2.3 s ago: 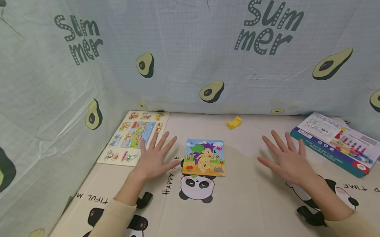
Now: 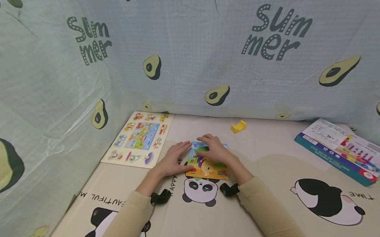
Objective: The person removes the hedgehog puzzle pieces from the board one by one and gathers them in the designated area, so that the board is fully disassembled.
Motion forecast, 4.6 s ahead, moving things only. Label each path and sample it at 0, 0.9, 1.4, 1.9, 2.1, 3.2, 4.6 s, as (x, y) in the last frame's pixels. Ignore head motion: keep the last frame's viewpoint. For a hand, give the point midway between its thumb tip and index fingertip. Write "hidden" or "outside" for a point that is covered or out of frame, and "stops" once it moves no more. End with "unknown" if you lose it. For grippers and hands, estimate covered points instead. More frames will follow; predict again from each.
blue sky and green tree corner puzzle piece: (196, 147) (196, 147) (197, 147) (197, 148) (197, 147) (198, 144) (235, 143)
right hand: (194, 146) (194, 149) (194, 148) (194, 148) (193, 147) (195, 141) (231, 140)

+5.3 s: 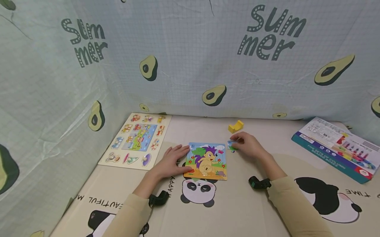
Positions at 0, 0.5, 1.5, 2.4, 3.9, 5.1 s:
right hand: (229, 142) (228, 146) (228, 146) (228, 144) (202, 150) (202, 147)

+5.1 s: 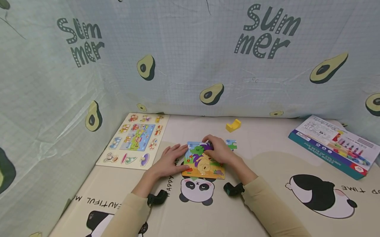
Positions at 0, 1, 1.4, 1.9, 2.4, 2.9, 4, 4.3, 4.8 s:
purple spikes and green leaves puzzle piece: (205, 147) (204, 145) (210, 143) (227, 140) (239, 143) (245, 144) stops
right hand: (200, 146) (202, 143) (208, 140) (225, 138) (238, 140) (243, 141) stops

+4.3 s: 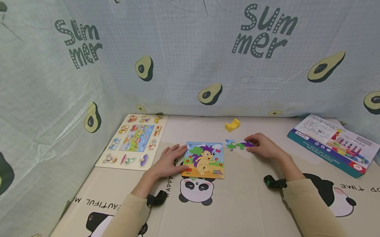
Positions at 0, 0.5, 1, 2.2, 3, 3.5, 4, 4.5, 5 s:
cloud and hedgehog face corner puzzle piece: (216, 149) (216, 149) (216, 149) (216, 149) (215, 149) (215, 147) (216, 146) (219, 143) (235, 141)
right hand: (243, 145) (243, 144) (241, 140) (210, 149) (211, 149) (211, 146) (212, 143) (216, 141) (233, 139)

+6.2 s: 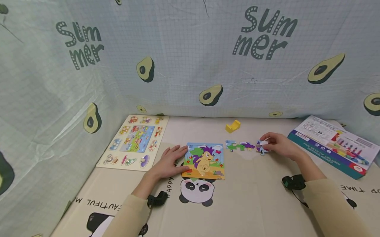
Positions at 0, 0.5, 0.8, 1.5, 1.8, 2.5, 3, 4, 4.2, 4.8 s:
right hand: (259, 143) (257, 144) (257, 147) (257, 146) (251, 142) (218, 143) (196, 149) (192, 158) stops

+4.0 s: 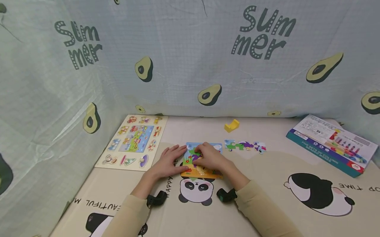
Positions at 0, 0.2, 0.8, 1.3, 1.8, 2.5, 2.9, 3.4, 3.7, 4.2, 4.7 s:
red flower puzzle piece: (190, 159) (190, 159) (191, 158) (191, 157) (195, 154) (215, 151) (227, 154) (230, 156) stops
right hand: (191, 158) (191, 158) (191, 156) (192, 153) (196, 149) (217, 148) (228, 150) (230, 153) (231, 153) (231, 153) (232, 156)

